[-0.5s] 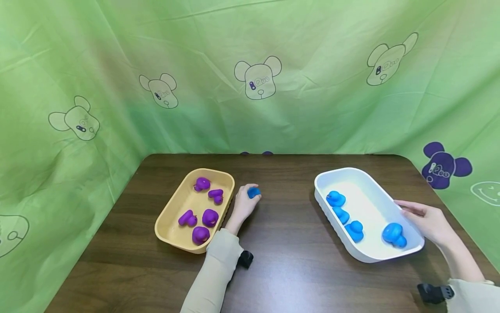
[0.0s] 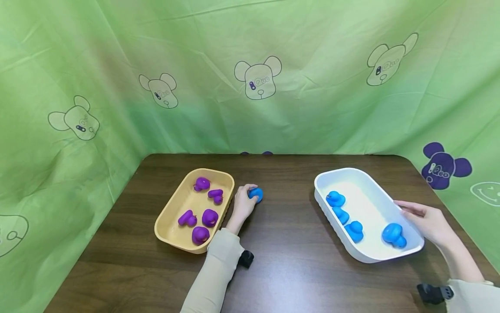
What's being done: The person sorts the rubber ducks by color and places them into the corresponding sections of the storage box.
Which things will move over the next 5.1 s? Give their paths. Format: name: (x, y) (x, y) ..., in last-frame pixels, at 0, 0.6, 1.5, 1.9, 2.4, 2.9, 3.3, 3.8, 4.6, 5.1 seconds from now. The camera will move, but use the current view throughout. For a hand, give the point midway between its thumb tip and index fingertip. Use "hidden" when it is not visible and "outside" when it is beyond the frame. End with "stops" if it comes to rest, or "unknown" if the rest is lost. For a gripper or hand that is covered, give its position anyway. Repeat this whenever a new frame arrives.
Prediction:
blue rubber duck: (256, 194) (258, 196) (270, 196) (279, 196) (291, 195) (308, 194) (323, 198) (343, 209) (366, 226) (374, 234)
left hand: (271, 191) (271, 193) (282, 192) (290, 193) (303, 191) (320, 191) (335, 196) (354, 206) (379, 224) (389, 233)

